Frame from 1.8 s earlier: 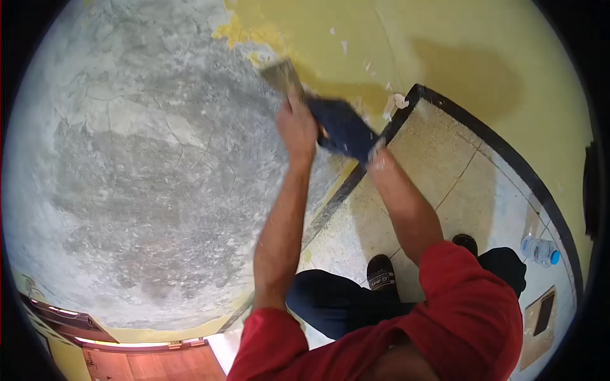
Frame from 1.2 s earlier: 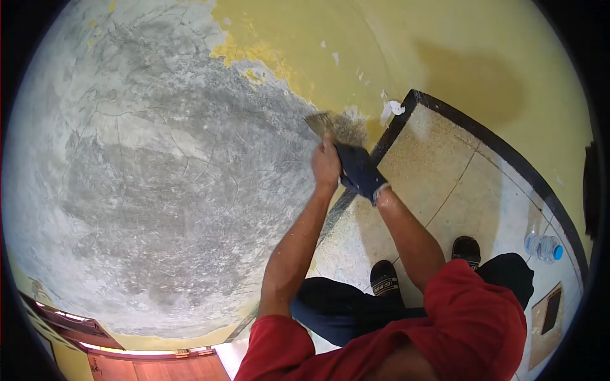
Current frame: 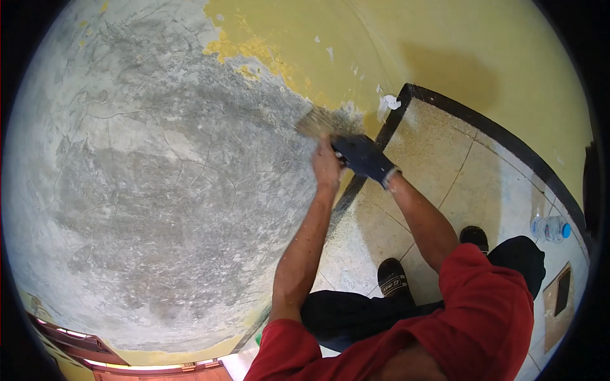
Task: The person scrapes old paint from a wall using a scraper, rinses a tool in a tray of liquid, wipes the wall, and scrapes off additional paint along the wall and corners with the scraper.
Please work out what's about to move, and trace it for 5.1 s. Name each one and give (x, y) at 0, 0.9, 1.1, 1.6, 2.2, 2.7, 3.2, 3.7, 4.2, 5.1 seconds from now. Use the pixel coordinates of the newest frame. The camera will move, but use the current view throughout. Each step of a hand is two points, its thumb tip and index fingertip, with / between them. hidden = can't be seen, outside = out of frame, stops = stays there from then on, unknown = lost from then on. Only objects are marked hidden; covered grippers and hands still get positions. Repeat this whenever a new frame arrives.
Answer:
metal paint scraper with black and orange handle: (326, 134) (276, 78) (319, 128) (287, 120) (273, 104) (282, 115) (280, 116) (274, 98) (271, 107) (299, 11)
left hand: (319, 132)/(336, 137) (271, 76)/(292, 92) (315, 127)/(332, 137) (283, 124)/(306, 135) (268, 108)/(293, 118) (275, 114)/(301, 120) (275, 115)/(297, 113) (271, 105)/(296, 113) (261, 104)/(286, 112) (150, 158)/(160, 133)
right hand: (337, 145)/(332, 147) (291, 106)/(292, 99) (326, 154)/(324, 146) (302, 148)/(293, 131) (296, 126)/(283, 115) (303, 133)/(289, 123) (296, 136)/(281, 126) (304, 129)/(289, 116) (289, 129)/(281, 118) (312, 23)/(320, 33)

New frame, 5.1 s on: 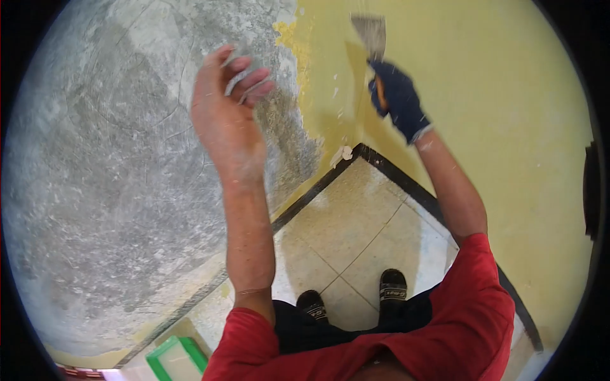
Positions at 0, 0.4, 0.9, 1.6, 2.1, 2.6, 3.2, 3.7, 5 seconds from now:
metal paint scraper with black and orange handle: (376, 56) (336, 251) (330, 243) (272, 301) (307, 243) (294, 272) (352, 191) (331, 213) (318, 203)
left hand: (216, 60)/(233, 50) (298, 79)/(309, 82) (320, 210)/(314, 219) (232, 283)/(234, 291) (246, 251)/(248, 258) (270, 238)/(269, 238) (280, 227)/(279, 225) (257, 243)/(253, 240) (257, 235)/(257, 242)
right hand: (379, 70)/(374, 78) (342, 260)/(343, 252) (338, 247)/(339, 240) (281, 300)/(276, 296) (317, 250)/(311, 244) (303, 278)/(298, 272) (365, 195)/(365, 193) (333, 213)/(340, 211) (314, 212)/(313, 210)

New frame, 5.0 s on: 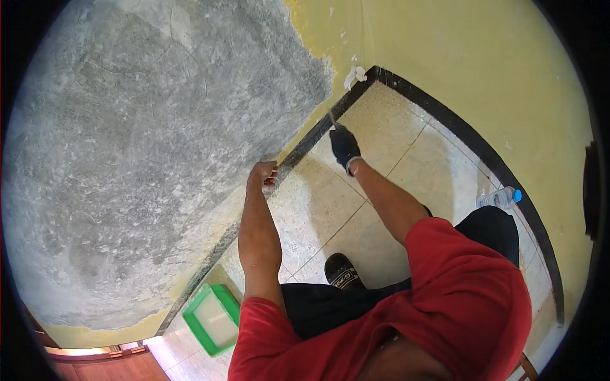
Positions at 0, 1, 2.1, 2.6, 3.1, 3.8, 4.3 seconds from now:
metal paint scraper with black and orange handle: (335, 123) (295, 138) (309, 126) (306, 132) (306, 133) (309, 125) (311, 122)
left hand: (276, 162)/(277, 170) (262, 201)/(264, 207) (267, 193)/(266, 198) (266, 194)/(266, 200) (268, 198)/(267, 203) stops
right hand: (332, 132)/(331, 131) (288, 149)/(292, 141) (300, 136)/(299, 139) (303, 141)/(301, 141) (303, 142)/(302, 142) (306, 133)/(305, 136) (309, 128)/(306, 129)

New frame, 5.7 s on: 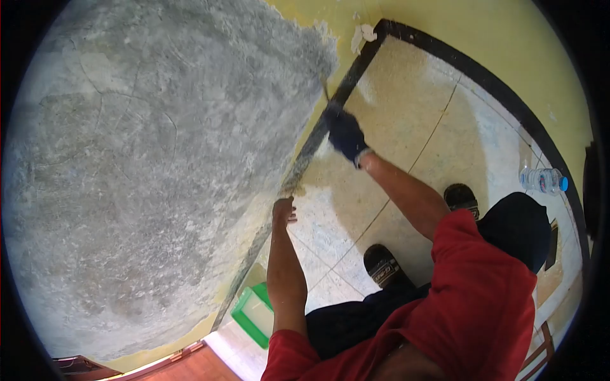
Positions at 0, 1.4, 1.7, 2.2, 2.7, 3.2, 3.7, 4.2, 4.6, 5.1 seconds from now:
metal paint scraper with black and orange handle: (328, 99) (343, 87) (330, 99) (335, 91) (342, 77) (343, 69) (344, 72) (343, 77) (344, 81) (318, 122)
left hand: (293, 197)/(293, 201) (291, 207)/(290, 211) (290, 201)/(289, 205) (291, 204)/(290, 209) (294, 201)/(293, 207) (293, 202)/(293, 209) (288, 201)/(288, 208) (287, 201)/(287, 210) (291, 202)/(291, 210) (287, 205)/(286, 213)
right hand: (326, 112)/(326, 114) (338, 99)/(335, 100) (327, 111)/(326, 116) (334, 101)/(331, 102) (337, 94)/(336, 93) (339, 86)/(340, 83) (343, 90)/(342, 92) (341, 90)/(340, 88) (337, 93)/(337, 91) (317, 137)/(317, 125)

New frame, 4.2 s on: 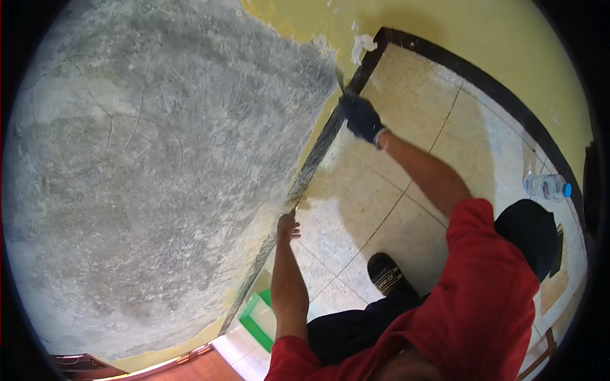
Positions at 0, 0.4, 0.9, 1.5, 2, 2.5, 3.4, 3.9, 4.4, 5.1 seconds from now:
metal paint scraper with black and orange handle: (343, 90) (345, 93) (319, 135) (315, 146) (302, 168) (299, 176) (302, 166) (306, 160) stops
left hand: (293, 210)/(293, 218) (296, 211)/(297, 219) (292, 214)/(292, 222) (287, 226)/(290, 234) (287, 222)/(291, 228) (296, 184)/(311, 188) (308, 179)/(310, 183) (310, 171)/(315, 174) stops
right hand: (341, 102)/(340, 101) (338, 106)/(338, 103) (318, 150)/(319, 138) (311, 163)/(311, 158) (304, 185)/(306, 175) (298, 197)/(302, 193) (294, 191)/(295, 182) (306, 176)/(306, 172) (300, 184)/(299, 178) (306, 183)/(306, 180)

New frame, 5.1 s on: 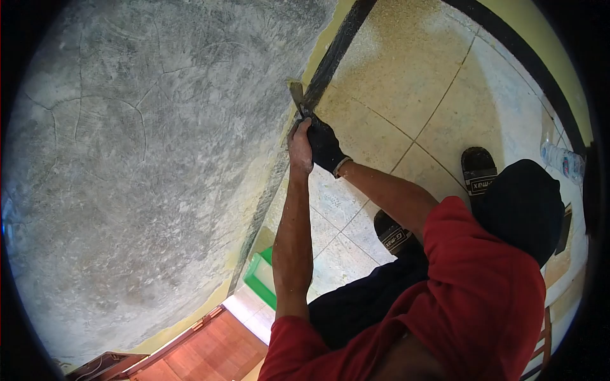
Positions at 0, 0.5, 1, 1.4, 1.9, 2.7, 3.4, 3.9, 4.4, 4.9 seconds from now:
metal paint scraper with black and orange handle: (300, 105) (300, 105) (304, 100) (304, 100) (295, 121) (299, 108) (296, 113) (304, 107) (302, 96) (309, 87)
left hand: (306, 118)/(313, 121) (306, 120)/(313, 123) (309, 116)/(311, 116) (308, 115)/(314, 118) (302, 135)/(307, 135) (297, 123)/(303, 126) (296, 127)/(305, 129) (309, 119)/(314, 123) (305, 113)/(312, 118) (312, 97)/(320, 100)
right hand: (301, 131)/(301, 128) (301, 129)/(300, 128) (303, 126)/(302, 119) (303, 132)/(302, 123) (300, 151)/(297, 139) (292, 138)/(292, 130) (294, 139)/(293, 130) (305, 138)/(304, 130) (301, 123)/(300, 122) (310, 108)/(307, 105)

